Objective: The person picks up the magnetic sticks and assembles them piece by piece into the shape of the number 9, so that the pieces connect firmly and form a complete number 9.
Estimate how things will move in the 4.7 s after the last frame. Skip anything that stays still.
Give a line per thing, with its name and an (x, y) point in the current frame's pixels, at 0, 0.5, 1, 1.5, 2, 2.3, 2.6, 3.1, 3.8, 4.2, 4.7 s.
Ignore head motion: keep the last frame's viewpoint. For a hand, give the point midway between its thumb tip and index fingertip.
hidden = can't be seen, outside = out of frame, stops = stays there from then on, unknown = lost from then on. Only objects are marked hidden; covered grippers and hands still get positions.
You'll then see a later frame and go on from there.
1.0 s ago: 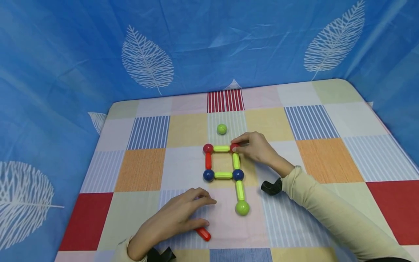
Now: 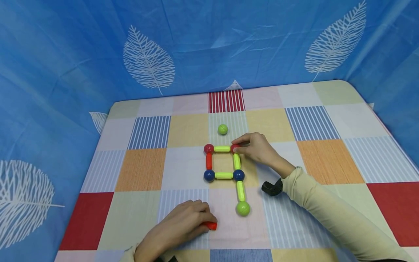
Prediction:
red magnetic stick: (207, 225) (220, 210) (227, 209) stops
green magnetic ball: (223, 130) (223, 130) (223, 130) (223, 130) (223, 130) (223, 130) (223, 130) (223, 130) (224, 129) (219, 128) (203, 138)
left hand: (215, 229) (226, 214) (233, 212) (235, 211) (235, 211) (235, 211) (235, 211) (233, 152) (229, 128) (225, 128) (208, 138)

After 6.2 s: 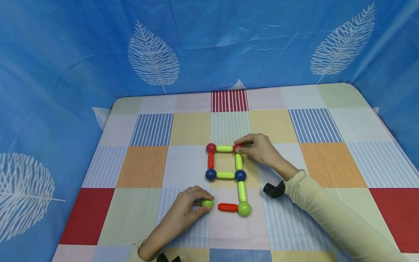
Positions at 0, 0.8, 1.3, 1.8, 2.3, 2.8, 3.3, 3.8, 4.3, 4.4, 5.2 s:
left hand: (213, 205) (219, 211) stops
right hand: (237, 147) (237, 147) (236, 147) (224, 186) (226, 212) (227, 211) (225, 204) (235, 148) (232, 149) (230, 149) (226, 154)

